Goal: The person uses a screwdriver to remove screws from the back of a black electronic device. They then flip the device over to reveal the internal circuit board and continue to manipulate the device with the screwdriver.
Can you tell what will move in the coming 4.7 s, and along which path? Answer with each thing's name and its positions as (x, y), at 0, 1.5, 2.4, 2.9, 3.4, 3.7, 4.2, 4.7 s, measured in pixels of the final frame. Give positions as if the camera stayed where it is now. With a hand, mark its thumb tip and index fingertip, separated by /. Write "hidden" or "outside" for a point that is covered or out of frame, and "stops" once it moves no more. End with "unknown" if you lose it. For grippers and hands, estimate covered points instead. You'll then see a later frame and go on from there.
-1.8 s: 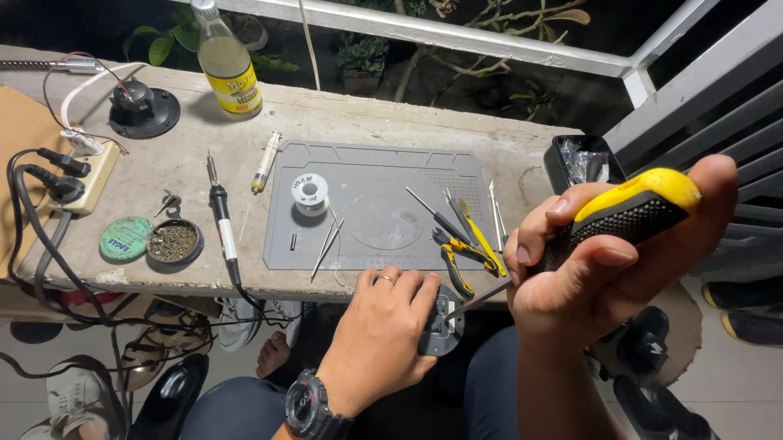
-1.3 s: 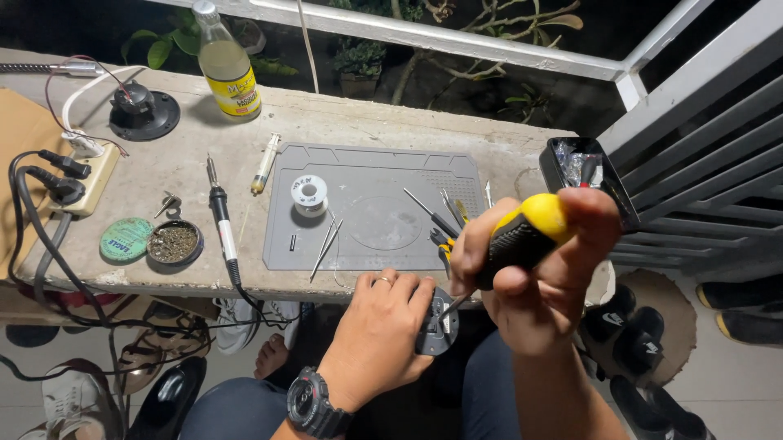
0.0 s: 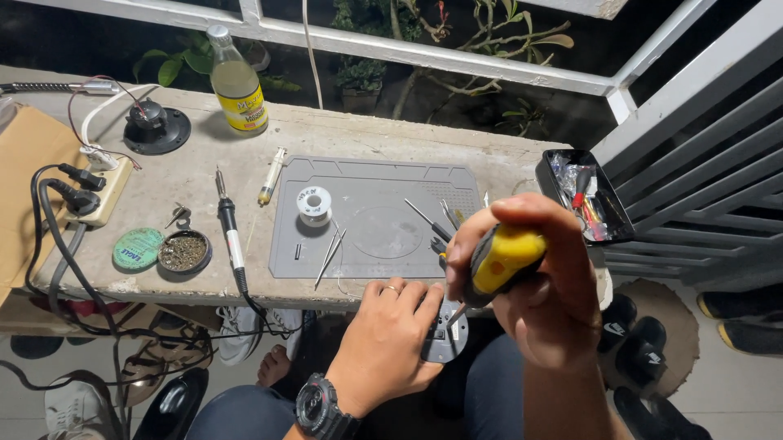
yellow and black screwdriver: (494, 269) (681, 281) (467, 289) (473, 287) (477, 289) (481, 293) (465, 296) (468, 305)
black oval electronic device with circuit board: (438, 330) (429, 312) (405, 304) (412, 303) (417, 305) (425, 307) (398, 295) (405, 299)
left hand: (435, 360)/(439, 287) (437, 334)/(419, 265) (418, 341)/(403, 251) (422, 339)/(401, 249) (424, 343)/(404, 250) (425, 346)/(411, 253) (413, 318)/(389, 237) (414, 315)/(398, 247)
right hand: (539, 286)/(502, 212) (657, 293)/(694, 236) (439, 302)/(439, 270) (450, 297)/(444, 270) (455, 304)/(449, 271) (456, 309)/(454, 277) (432, 303)/(430, 268) (433, 313)/(434, 280)

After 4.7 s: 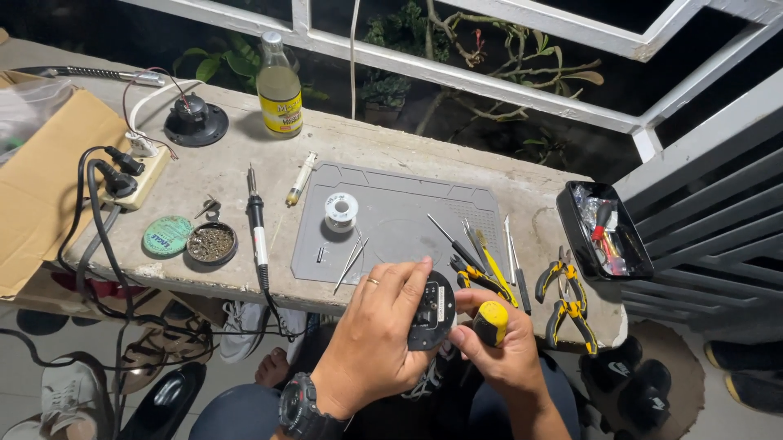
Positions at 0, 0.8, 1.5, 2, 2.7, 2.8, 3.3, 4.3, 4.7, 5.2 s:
yellow and black screwdriver: (488, 326) (494, 331) (491, 333) (493, 332) (662, 285) (667, 275) (481, 283) (563, 268) (589, 308) (550, 302)
black oval electronic device with circuit board: (427, 313) (433, 318) (438, 316) (441, 320) (434, 308) (414, 293) (417, 294) (395, 278) (381, 274) (380, 272)
left hand: (438, 330)/(428, 261) (451, 342)/(440, 260) (445, 328)/(442, 282) (456, 338)/(439, 268) (449, 343)/(429, 266) (432, 328)/(408, 254) (415, 296)/(398, 240) (369, 254)/(407, 249) (351, 252)/(382, 242) (353, 248)/(380, 243)
right hand: (452, 330)/(455, 298) (458, 335)/(462, 305) (460, 334)/(466, 309) (466, 336)/(468, 308) (663, 294)/(706, 233) (679, 280)/(698, 242) (451, 291)/(451, 266) (568, 259)/(592, 197) (724, 333)/(613, 266) (740, 293)/(563, 264)

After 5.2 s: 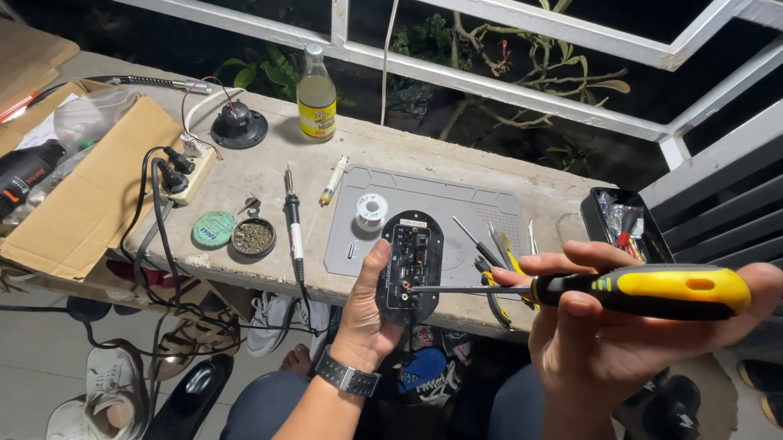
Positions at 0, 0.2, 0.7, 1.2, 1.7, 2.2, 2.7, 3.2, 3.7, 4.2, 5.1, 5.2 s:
yellow and black screwdriver: (577, 290) (567, 290) (538, 293) (533, 325) (542, 331) (545, 352) (536, 348) (539, 325) (521, 348) stops
black oval electronic device with circuit board: (410, 266) (408, 266) (388, 262) (382, 261) (391, 262) (383, 255) (381, 256) (389, 259) (371, 253) (376, 253) stops
left hand: (386, 243)/(409, 240) (386, 243)/(411, 240) (369, 241)/(380, 238) (367, 243)/(367, 238) (379, 240)/(378, 242) (361, 239)/(382, 227) (359, 239)/(382, 228) (377, 256)/(364, 222) (363, 250)/(340, 221) (377, 250)/(348, 222) (382, 249)/(356, 225) (384, 247)/(358, 226)
right hand: (761, 284)/(592, 252) (747, 288)/(562, 258) (561, 307)/(662, 290) (564, 353)/(555, 324) (602, 351)/(560, 351) (576, 382)/(578, 346) (566, 375)/(570, 344) (590, 325)/(576, 316) (554, 386)/(553, 360) (557, 392)/(555, 372) (551, 384)/(536, 376) (560, 379)/(539, 377)

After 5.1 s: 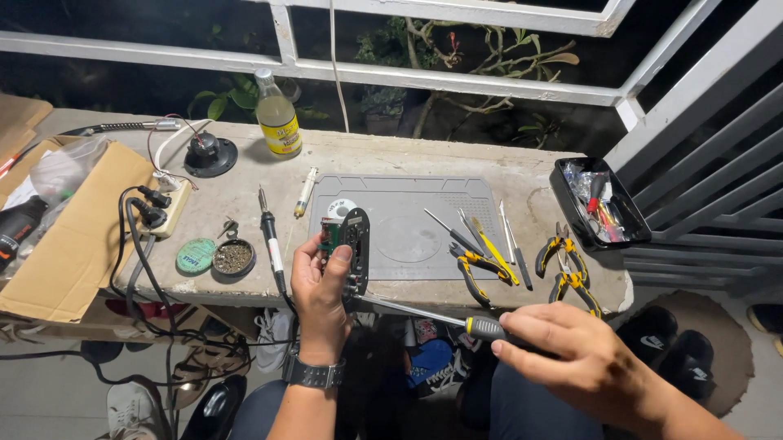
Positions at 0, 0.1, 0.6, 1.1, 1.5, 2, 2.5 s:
right hand: (515, 350)/(499, 344) (519, 343)/(501, 344) (513, 339)/(504, 317) (505, 341)/(495, 316) (508, 340)/(495, 318) (512, 351)/(484, 319) (494, 335)/(480, 338)

